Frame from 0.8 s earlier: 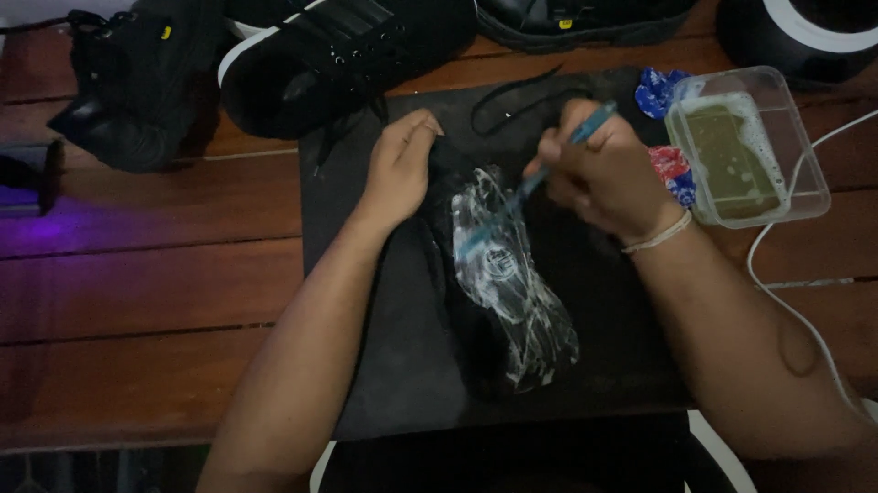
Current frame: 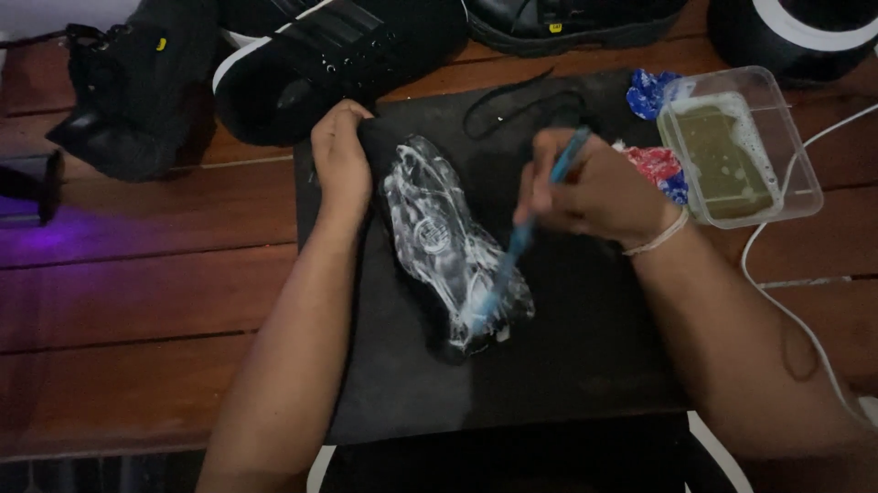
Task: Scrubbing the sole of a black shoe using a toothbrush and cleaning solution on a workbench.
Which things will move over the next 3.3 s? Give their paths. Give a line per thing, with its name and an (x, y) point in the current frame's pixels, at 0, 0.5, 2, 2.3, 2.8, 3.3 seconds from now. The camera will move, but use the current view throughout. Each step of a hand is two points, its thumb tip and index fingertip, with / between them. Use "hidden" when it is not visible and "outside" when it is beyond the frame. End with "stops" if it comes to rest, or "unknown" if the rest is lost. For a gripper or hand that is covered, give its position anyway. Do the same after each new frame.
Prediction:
blue toothbrush: (527, 230) (522, 183) (518, 242) (517, 207) (512, 201) (524, 249)
right hand: (530, 198)/(539, 185) (534, 143)/(544, 148) (510, 217)/(519, 204) (521, 173)/(535, 166) (521, 167)/(534, 168) (522, 221)/(536, 205)

